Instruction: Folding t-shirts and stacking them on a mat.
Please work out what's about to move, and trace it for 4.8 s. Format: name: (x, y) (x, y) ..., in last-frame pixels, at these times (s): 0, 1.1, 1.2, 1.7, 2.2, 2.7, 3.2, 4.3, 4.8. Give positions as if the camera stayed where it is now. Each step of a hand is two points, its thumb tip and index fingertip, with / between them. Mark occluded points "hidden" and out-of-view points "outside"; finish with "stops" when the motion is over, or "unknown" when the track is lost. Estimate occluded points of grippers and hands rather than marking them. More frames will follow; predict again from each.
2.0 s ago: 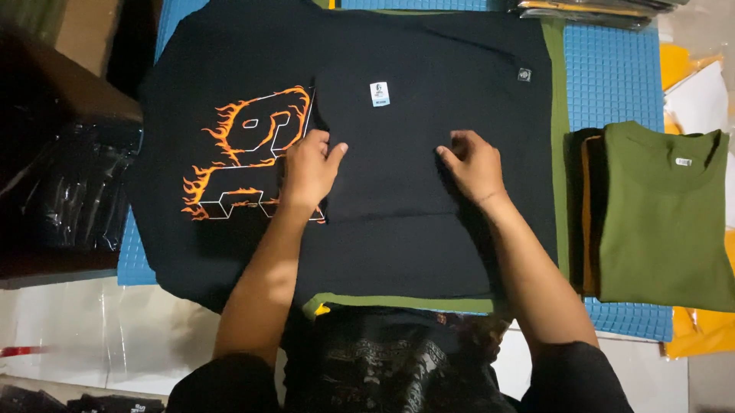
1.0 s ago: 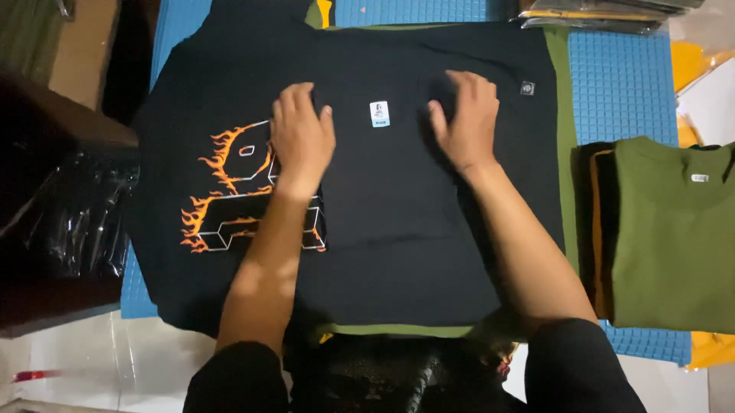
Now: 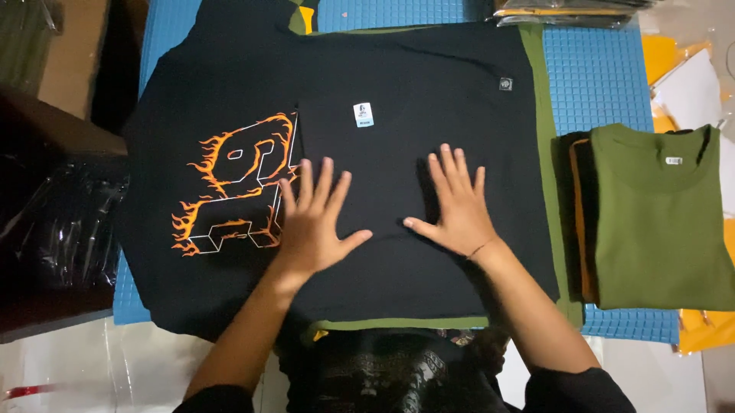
folded black t-shirt with white neck tag: (373, 166) (407, 181) (449, 200) (727, 228) (700, 231) (647, 232) stops
black t-shirt with flaming 1927 print: (285, 161) (285, 161) (285, 161) (285, 161) (285, 161) (285, 161) (285, 161) (338, 167) (342, 161)
left hand: (369, 234)/(346, 174) (361, 173)/(343, 154) (409, 191)/(383, 156) (631, 235)/(604, 174) (536, 249)/(548, 220) (383, 308)/(388, 289) (356, 300)/(352, 295) (203, 344)/(209, 314) (93, 238)/(97, 231)
right hand: (404, 227)/(428, 157) (453, 157)/(469, 147) (496, 170)/(516, 153) outside (626, 216)/(670, 178) (521, 252)/(536, 222) (399, 308)/(393, 277) (564, 314)/(537, 291) (583, 218)/(577, 207)

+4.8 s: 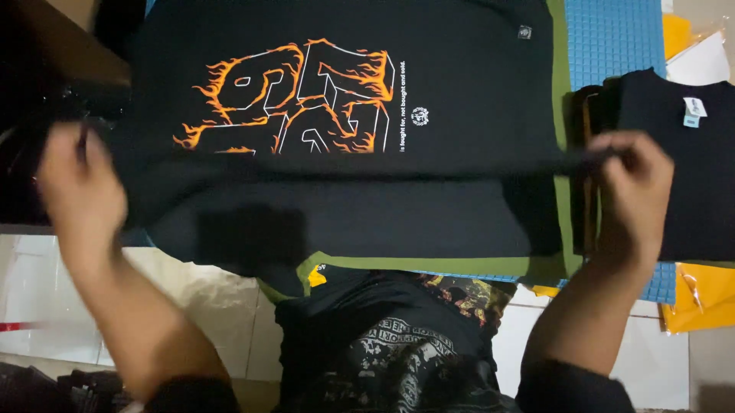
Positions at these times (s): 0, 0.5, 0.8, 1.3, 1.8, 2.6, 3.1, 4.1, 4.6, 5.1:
black t-shirt with flaming 1927 print: (350, 109) (358, 67) (354, 72) (354, 74) (345, 71) (352, 83) (354, 81) (350, 84) (348, 97) (358, 89)
right hand: (596, 156)/(592, 145) (538, 47)/(558, 33) (530, 104)/(565, 73) (538, 120)/(558, 125) (567, 123)/(592, 104) (552, 152)/(574, 134) (554, 152)/(575, 139) (481, 76)/(501, 49) (238, 41)/(247, 8) (262, 32)/(282, 21)

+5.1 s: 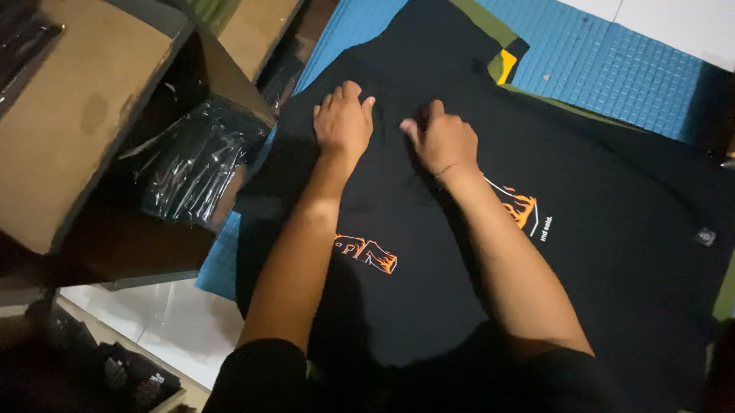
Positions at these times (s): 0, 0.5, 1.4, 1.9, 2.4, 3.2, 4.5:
black t-shirt with flaming 1927 print: (482, 212) (471, 224) (479, 223) (482, 225) (490, 214) (494, 217) (447, 294)
left hand: (371, 104)/(356, 96) (336, 137)/(337, 126) (329, 148)/(311, 149) (325, 135)/(314, 145) (439, 199)/(431, 184) (452, 249)/(461, 210) (225, 289)/(280, 259)
right hand: (409, 128)/(432, 122) (411, 155)/(418, 139) (395, 234)/(391, 222) (439, 198)/(429, 171) (476, 253)/(507, 212) (604, 302)/(647, 271) outside

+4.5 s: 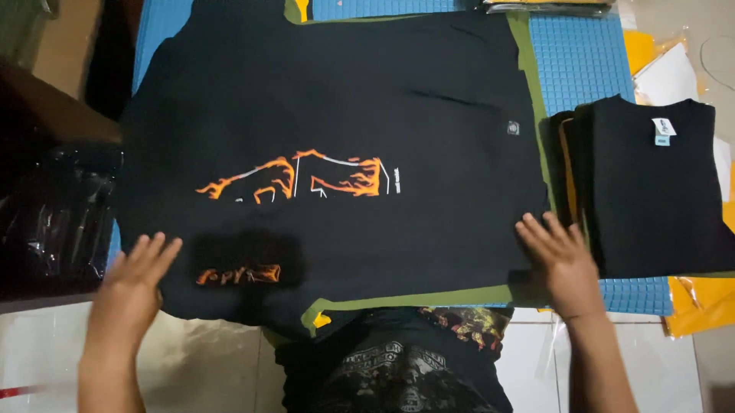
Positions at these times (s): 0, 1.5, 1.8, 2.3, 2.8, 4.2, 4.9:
black t-shirt with flaming 1927 print: (327, 195) (331, 177) (331, 183) (346, 202) (343, 233) (363, 228) (336, 218)
left hand: (133, 289)/(174, 239) (321, 81)/(304, 79) (292, 78)/(288, 73) (280, 157)/(275, 159) (287, 240)/(283, 223) (119, 171)/(130, 161) (264, 165)/(262, 157)
right hand: (543, 255)/(521, 220) (485, 67)/(516, 78) (496, 85)/(533, 67) (570, 168)/(566, 173) (505, 219)/(550, 216) (242, 313)/(221, 308) (468, 155)/(494, 151)

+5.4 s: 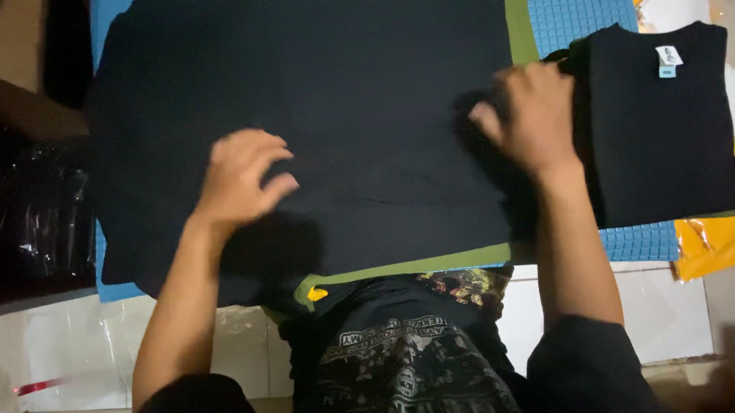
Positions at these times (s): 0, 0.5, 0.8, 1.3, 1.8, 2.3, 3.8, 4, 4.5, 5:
black t-shirt with flaming 1927 print: (322, 189) (332, 200) (331, 198) (331, 198) (331, 198) (331, 198) (338, 195) (340, 191) (336, 194) (329, 194)
left hand: (288, 184)/(285, 154) (265, 220)/(285, 189) (298, 242)/(310, 217) (352, 185)/(349, 144) (186, 188)/(162, 159) (215, 183)/(205, 148) (119, 234)/(139, 230) (133, 191)/(140, 192) (134, 220)/(139, 220) (211, 181)/(194, 161)
right hand: (476, 116)/(499, 82) (529, 185)/(519, 153) (523, 215)/(531, 162) (403, 178)/(413, 133) (495, 144)/(518, 104) (390, 163)/(392, 115) (252, 190)/(267, 196) (248, 182)/(251, 153) (264, 192)/(238, 143) (257, 195)/(246, 159)

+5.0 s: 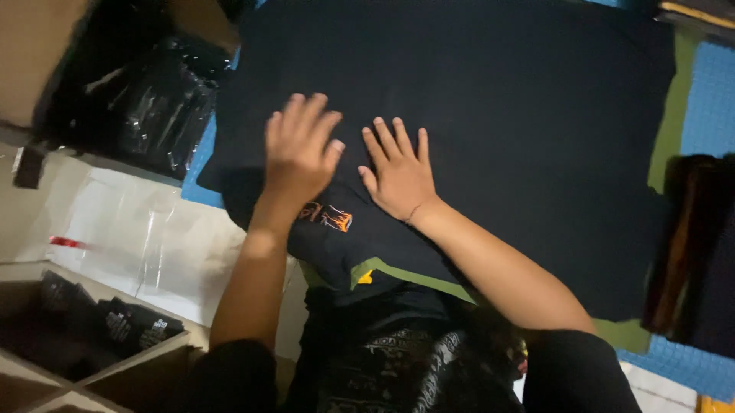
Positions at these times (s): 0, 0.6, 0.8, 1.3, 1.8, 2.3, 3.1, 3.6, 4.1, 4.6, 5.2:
black t-shirt with flaming 1927 print: (425, 201) (425, 201) (425, 201) (437, 186) (450, 201) (401, 189) (373, 178) (371, 176) (364, 182) (369, 184) (370, 182)
left hand: (330, 139)/(328, 115) (405, 205)/(409, 157) (474, 225)/(498, 192) (603, 208)/(613, 182) (613, 193)/(633, 180) (468, 260)/(493, 247) (390, 180)/(387, 151) (421, 199)/(398, 192) (399, 216)/(380, 220) (411, 219)/(403, 196) (457, 200)/(457, 161)
right hand: (362, 169)/(366, 132) (536, 204)/(572, 172) (585, 224)/(634, 203) (606, 266)/(646, 254) (624, 256)/(623, 254) (561, 231)/(588, 190) (536, 200)/(547, 176) (485, 156)/(499, 136) (410, 130)/(418, 124) (443, 152)/(446, 131) (483, 188)/(505, 149)

